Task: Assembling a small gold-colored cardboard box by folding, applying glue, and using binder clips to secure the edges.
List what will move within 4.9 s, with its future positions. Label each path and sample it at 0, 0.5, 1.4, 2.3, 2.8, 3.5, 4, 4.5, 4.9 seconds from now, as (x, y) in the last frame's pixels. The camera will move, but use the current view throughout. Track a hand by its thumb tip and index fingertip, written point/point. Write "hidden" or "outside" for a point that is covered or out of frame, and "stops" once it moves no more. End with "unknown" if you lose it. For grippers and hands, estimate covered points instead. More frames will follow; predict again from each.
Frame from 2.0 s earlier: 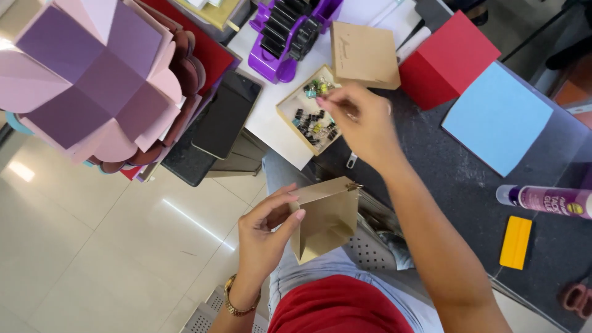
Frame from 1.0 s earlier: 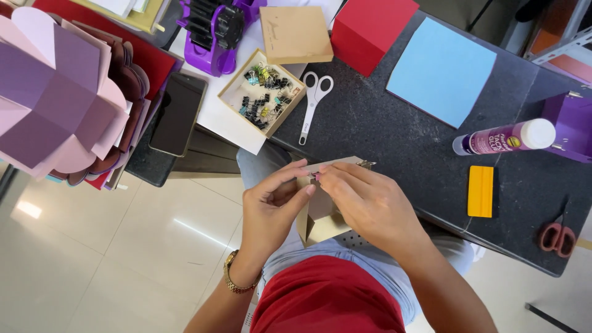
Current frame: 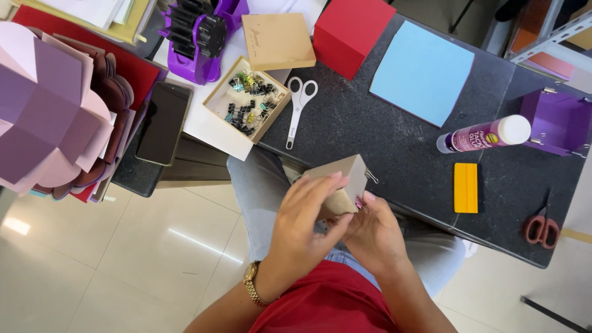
gold cardboard box: (337, 185) (351, 191) (358, 195) (389, 189) (410, 202) (396, 219) (376, 218) (369, 213) (382, 229)
pink binder clip: (359, 203) (366, 218) hidden (425, 205) (444, 214) (421, 206) (355, 163) (343, 158) hidden
yellow plastic scraper: (466, 188) (466, 188) (466, 188) (464, 195) (478, 247) (493, 209) (479, 204) (486, 206) (486, 206)
left hand: (349, 212)/(341, 179) (361, 223)/(358, 194) (355, 262)/(336, 170) (401, 231)/(400, 166) (430, 242)/(418, 179) (395, 226)/(383, 160) (337, 174)/(381, 156) (327, 177)/(364, 181) (380, 223)/(381, 192)
right hand: (364, 194)/(338, 183) (365, 205)/(348, 186) (367, 233)/(364, 229) (450, 204)/(481, 189) (445, 264)/(502, 230) (466, 210)/(520, 202) (456, 210)/(476, 194) (403, 247)/(405, 245) (405, 249)/(406, 246)

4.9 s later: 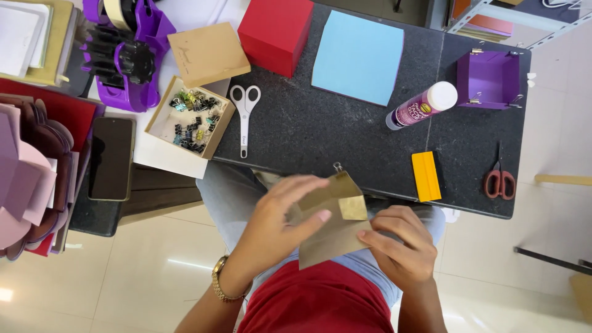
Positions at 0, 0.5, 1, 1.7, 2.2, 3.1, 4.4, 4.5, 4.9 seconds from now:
gold cardboard box: (333, 220) (331, 234) (328, 218) (327, 232) (328, 252) (338, 260) (377, 227) (377, 223) (376, 220)
pink binder clip: hidden hidden hidden hidden (316, 296) (334, 299) hidden hidden hidden
purple tacky glue bottle: (424, 105) (424, 105) (428, 100) (454, 119) (500, 207) (394, 201) (509, 302) (507, 307) (497, 301)
left hand: (326, 215)/(326, 184) (334, 221)/(347, 202) (305, 230)/(334, 206) (309, 196)/(307, 196) (310, 227)/(315, 192) (326, 230)/(336, 227) (382, 266)/(375, 227) (389, 266)/(380, 229) (392, 268)/(382, 233)
right hand: (360, 234)/(359, 231) (383, 198)/(389, 189) (405, 105)/(437, 93) (436, 123)/(473, 118) (489, 225)/(483, 181) (409, 204)/(376, 189) (470, 316)/(499, 278) (471, 324)/(505, 284) (450, 308)/(490, 271)

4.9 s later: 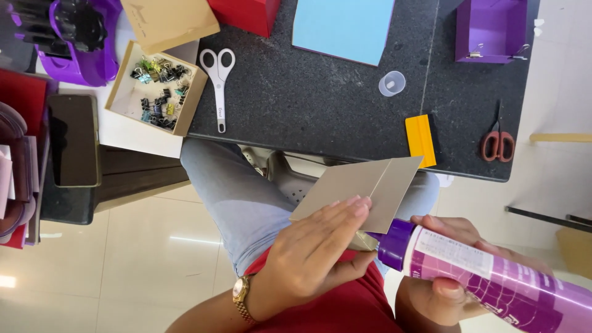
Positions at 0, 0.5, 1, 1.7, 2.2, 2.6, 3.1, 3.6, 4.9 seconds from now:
gold cardboard box: (359, 196) (357, 196) (357, 196) (352, 192) (349, 191) (347, 191) (348, 192) (346, 189) (311, 175)
purple tacky glue bottle: (490, 277) (494, 268) (495, 261) (502, 271) (486, 275) (485, 279) (488, 270) (484, 272) (445, 64)
left hand: (378, 247)/(366, 211) (377, 245)/(360, 204) (377, 244)/(358, 205) (373, 239)/(355, 201) (368, 236)/(351, 197) (370, 236)/(352, 199) (370, 238)/(354, 200) (367, 234)/(352, 197) (320, 211)/(292, 169)
right hand: (440, 283)/(484, 244) (454, 273)/(494, 239) (453, 258)/(478, 227) (458, 263)/(496, 240) (436, 278)/(480, 244) (435, 283)/(478, 248) (439, 273)/(486, 239) (442, 276)/(484, 241) (423, 64)/(459, 52)

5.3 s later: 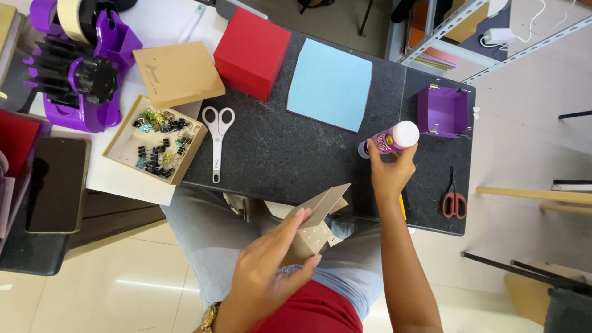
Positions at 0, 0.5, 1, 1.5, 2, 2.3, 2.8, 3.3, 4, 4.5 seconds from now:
gold cardboard box: (314, 222) (330, 243) (333, 278) (343, 279) (347, 269) (344, 249) (337, 249) (341, 250) (343, 254) (356, 245)
left hand: (318, 252)/(301, 214) (313, 260)/(306, 216) (320, 278)/(319, 241) (336, 286)/(337, 251) (337, 289)/(336, 267) (338, 288)/(332, 268) (345, 288)/(330, 251) (344, 287)/(333, 256) (343, 288)/(331, 257) (345, 288)/(340, 268)
right hand: (370, 141)/(403, 131) (417, 174)/(446, 164) (342, 265)/(349, 262) (347, 275)/(350, 276) (344, 276)/(364, 278) (366, 284)/(355, 287) (344, 281)/(330, 264) (347, 277)/(335, 260) (346, 283)/(348, 290) (353, 279)/(345, 265)

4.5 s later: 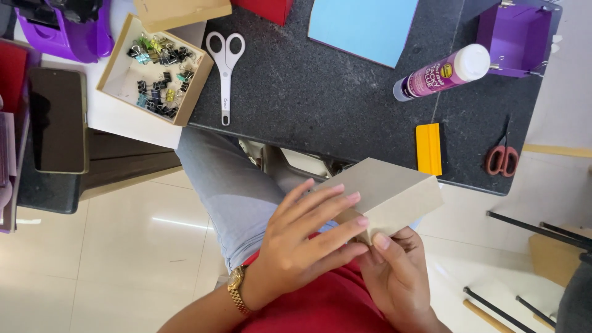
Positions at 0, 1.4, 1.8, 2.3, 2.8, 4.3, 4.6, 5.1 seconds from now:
gold cardboard box: (384, 199) (386, 199) (387, 202) (381, 199) (374, 196) (366, 201) (290, 173) (149, 201)
pink binder clip: hidden hidden hidden hidden hidden hidden (301, 192) (195, 199)
left hand: (367, 246)/(363, 224) (366, 239)/(367, 225) (366, 241)/(365, 226) (364, 236)/(364, 221) (372, 241)/(363, 202) (345, 226)/(348, 217) (259, 199)/(251, 185) (104, 227)/(98, 217)
right hand: (376, 236)/(368, 220) (373, 228)/(366, 202) (376, 228)/(367, 198) (376, 223)/(383, 246) (377, 222)/(372, 190) (355, 214)/(346, 198) (346, 207)/(339, 212) (171, 71)/(155, 64)

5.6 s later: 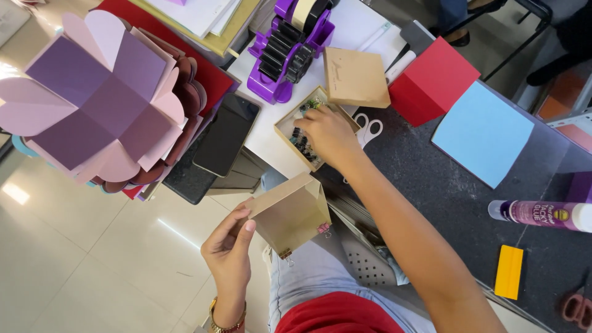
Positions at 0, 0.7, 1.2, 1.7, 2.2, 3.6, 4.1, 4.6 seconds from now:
gold cardboard box: (289, 216) (359, 229) (445, 264) (518, 282) (518, 283) (522, 288) (523, 288) (493, 302)
pink binder clip: (324, 228) (395, 262) (468, 298) hidden hidden hidden hidden outside
black binder clip: hidden (422, 155) (570, 256) (506, 297) (483, 291) (484, 300) (478, 299) (448, 259)
left hand: (252, 223)/(248, 212) (313, 214)/(314, 203) (407, 250)/(407, 234) (480, 295)/(482, 280) (480, 298)/(484, 281) (481, 304)/(489, 291) (481, 306)/(488, 290) (444, 267)/(435, 233)
right hand: (315, 131)/(296, 125) (433, 155)/(425, 150) (558, 267)/(591, 257) (503, 308)/(510, 311) (488, 304)/(493, 301) (485, 308)/(493, 306) (469, 305)/(497, 304) (551, 321)/(574, 288)

